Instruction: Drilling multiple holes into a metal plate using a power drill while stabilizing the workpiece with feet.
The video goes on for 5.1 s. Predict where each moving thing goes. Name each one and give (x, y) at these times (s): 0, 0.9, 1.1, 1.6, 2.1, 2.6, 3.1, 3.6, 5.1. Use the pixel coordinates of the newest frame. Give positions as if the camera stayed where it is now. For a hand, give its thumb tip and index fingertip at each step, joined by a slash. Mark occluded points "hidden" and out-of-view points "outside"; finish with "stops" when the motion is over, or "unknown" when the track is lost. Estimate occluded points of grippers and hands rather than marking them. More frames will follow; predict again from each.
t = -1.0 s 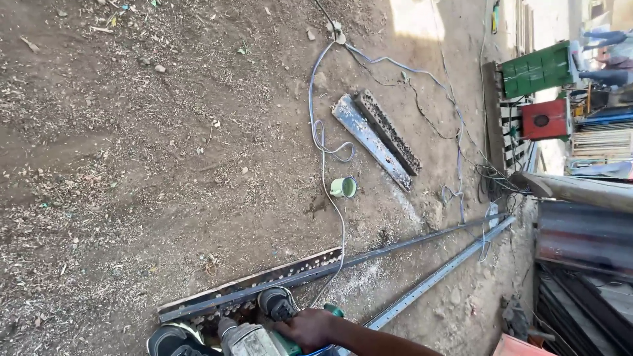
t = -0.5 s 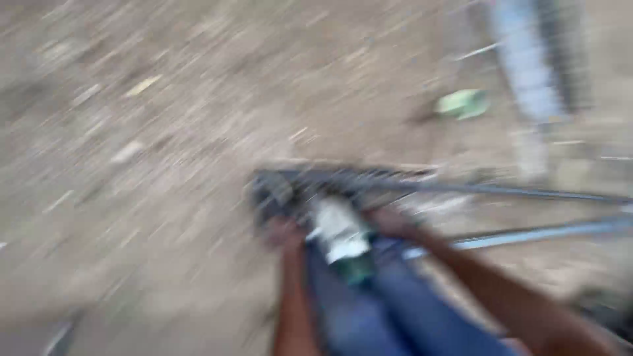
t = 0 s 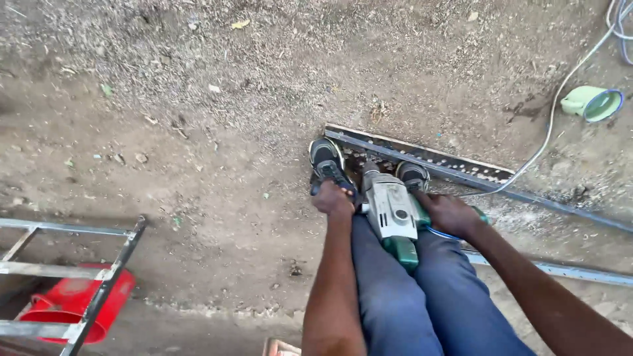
silver and green power drill: (391, 210) (390, 207) (394, 204) (397, 204) (398, 203) (401, 212) (405, 228) (375, 205) (358, 190)
left hand: (322, 207)/(318, 196) (333, 209)/(326, 199) (336, 203)/(328, 193) (333, 186)/(331, 188) (334, 190)/(334, 191) (336, 181)/(336, 185) (326, 208)/(331, 211) (300, 188)/(309, 189) (298, 193)/(305, 194)
right hand: (427, 220)/(418, 191) (430, 214)/(417, 188) (428, 218)/(418, 189) (428, 222)/(419, 191) (434, 214)/(418, 186) (433, 229)/(425, 195) (443, 237)/(424, 206) (404, 208)/(388, 184) (395, 184)/(372, 158)

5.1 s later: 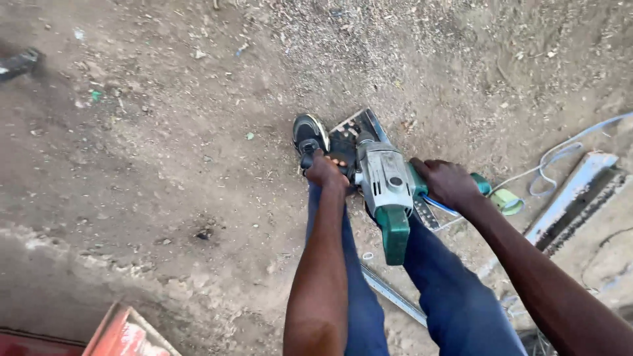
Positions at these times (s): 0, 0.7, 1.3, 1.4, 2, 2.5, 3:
silver and green power drill: (386, 182) (387, 191) (384, 187) (385, 183) (374, 163) (378, 160) (413, 172)
left hand: (320, 154)/(323, 160) (324, 161)/(323, 165) (319, 154)/(322, 157) (319, 162)/(322, 166) (317, 157)/(321, 158) (335, 163)/(328, 165) (342, 158)/(348, 164)
right hand: (421, 192)/(412, 161) (420, 199)/(411, 172) (419, 192)/(410, 165) (421, 191)/(411, 166) (421, 148)/(408, 135) (421, 143)/(410, 132) (461, 165)/(440, 139)

